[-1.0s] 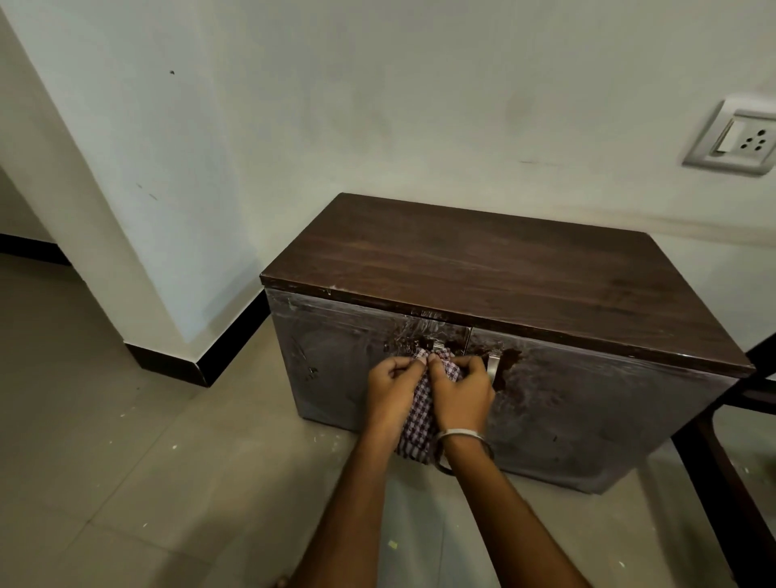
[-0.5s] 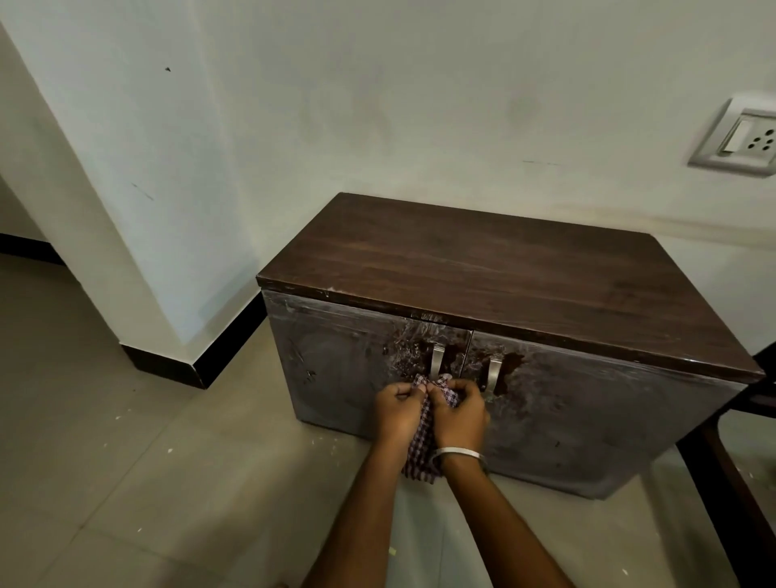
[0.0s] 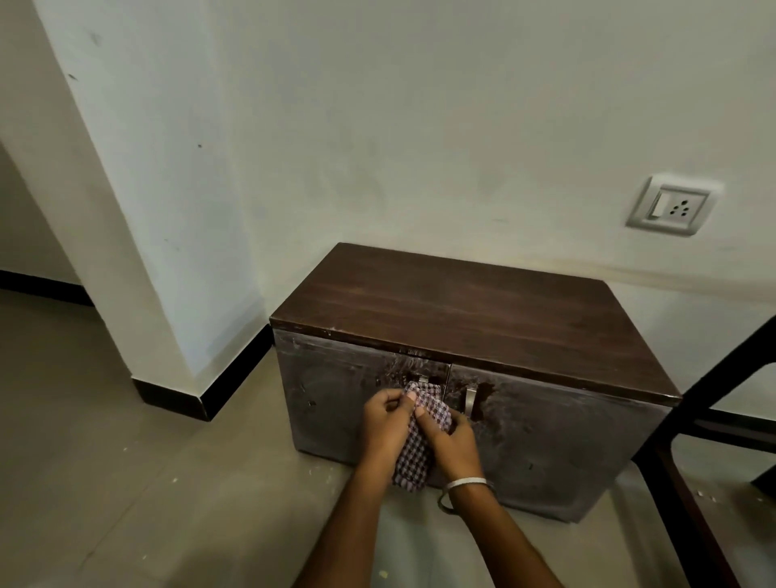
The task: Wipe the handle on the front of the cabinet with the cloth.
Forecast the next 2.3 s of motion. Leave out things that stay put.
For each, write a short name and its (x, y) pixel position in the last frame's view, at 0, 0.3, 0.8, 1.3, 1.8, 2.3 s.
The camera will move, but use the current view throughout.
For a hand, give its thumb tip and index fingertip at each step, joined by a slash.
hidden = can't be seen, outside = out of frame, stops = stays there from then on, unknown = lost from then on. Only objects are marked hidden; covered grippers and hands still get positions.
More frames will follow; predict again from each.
checkered cloth: (420, 434) (435, 403) (539, 325) outside outside outside
left hand: (410, 393)/(410, 393) (424, 357)/(424, 358) (528, 290)/(514, 264) outside outside outside
right hand: (415, 411)/(436, 408) (428, 380)/(442, 371) (535, 292)/(537, 300) outside outside outside

